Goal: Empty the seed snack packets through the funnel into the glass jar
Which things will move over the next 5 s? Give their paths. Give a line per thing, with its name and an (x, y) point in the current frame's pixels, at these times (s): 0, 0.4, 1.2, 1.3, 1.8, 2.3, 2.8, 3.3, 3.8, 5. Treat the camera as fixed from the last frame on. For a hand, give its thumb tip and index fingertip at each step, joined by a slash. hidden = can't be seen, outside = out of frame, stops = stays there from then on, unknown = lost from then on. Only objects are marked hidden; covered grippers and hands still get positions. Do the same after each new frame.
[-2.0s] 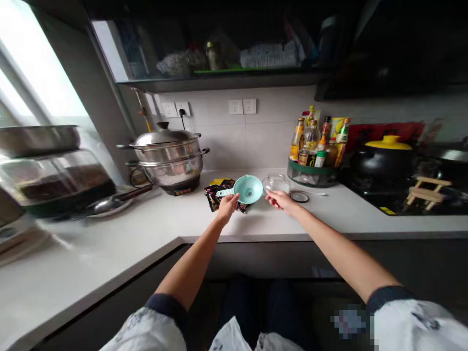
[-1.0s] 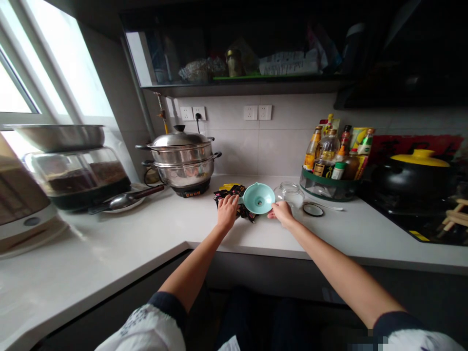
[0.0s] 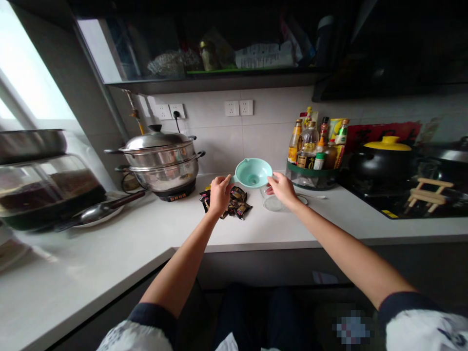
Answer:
mint green funnel: (253, 173) (269, 166) (268, 160) (268, 155) (281, 161) (281, 169) (281, 169) (271, 169) stops
clear glass jar: (273, 197) (273, 197) (273, 197) (273, 197) (273, 197) (273, 197) (273, 197) (273, 197) (273, 193) (264, 192)
left hand: (231, 183)/(232, 176) (256, 181)/(251, 175) (256, 173)/(255, 177) (259, 171)/(257, 174) (275, 169)/(271, 171) (267, 178)/(267, 177) (269, 178)/(269, 175) (268, 181)/(262, 165) unknown
right hand: (266, 178)/(266, 177) (278, 170)/(276, 170) (277, 160)/(279, 165) (278, 161)/(279, 165) (293, 166)/(290, 165) (295, 173)/(288, 168) (293, 172)/(287, 167) (293, 174)/(290, 169) (278, 196)/(282, 185) (272, 194)/(280, 183)

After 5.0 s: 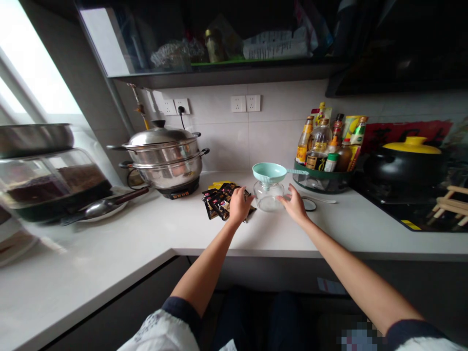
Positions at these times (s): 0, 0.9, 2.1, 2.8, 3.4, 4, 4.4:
black seed snack packet: (249, 213) (243, 213) (246, 210) (243, 195) (234, 181) (243, 160) (249, 155)
left hand: (252, 195)/(247, 188) (236, 209)/(234, 211) (237, 208)/(231, 206) (239, 200)/(238, 199) (230, 183)/(230, 183) (236, 158)/(241, 157) (240, 150)/(246, 151)
right hand: (277, 196)/(286, 185) (249, 216)/(244, 212) (253, 210)/(256, 208) (248, 195)/(252, 197) (278, 184)/(279, 189) (289, 168)/(290, 172) (289, 168)/(290, 169)

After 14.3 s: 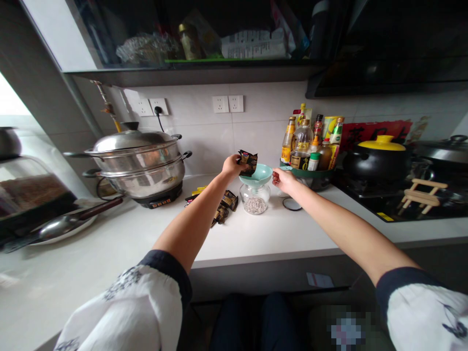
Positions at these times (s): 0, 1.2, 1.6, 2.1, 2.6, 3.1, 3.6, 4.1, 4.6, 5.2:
right hand: (272, 171)/(275, 171) (273, 169)/(274, 172) (279, 167)/(277, 171) (274, 175)/(266, 176) (274, 174)/(268, 175) stops

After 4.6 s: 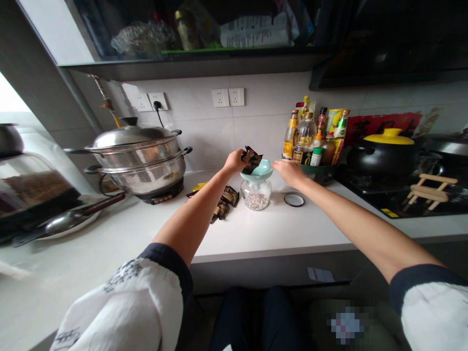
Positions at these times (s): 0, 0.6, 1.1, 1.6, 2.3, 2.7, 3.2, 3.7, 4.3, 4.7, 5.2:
black seed snack packet: (251, 160) (252, 161) (254, 160) (255, 161) (257, 161) (256, 162) (254, 160) (253, 161) (251, 162) (244, 157) (224, 184)
left hand: (247, 164)/(246, 155) (247, 163)/(249, 155) (251, 165)/(252, 155) (251, 160)/(253, 154) (253, 160)/(248, 161) (251, 161)/(252, 158) (252, 160)/(249, 160) (252, 159)/(247, 162) (248, 161)/(247, 160) (240, 157)/(239, 158) (223, 183)/(219, 188)

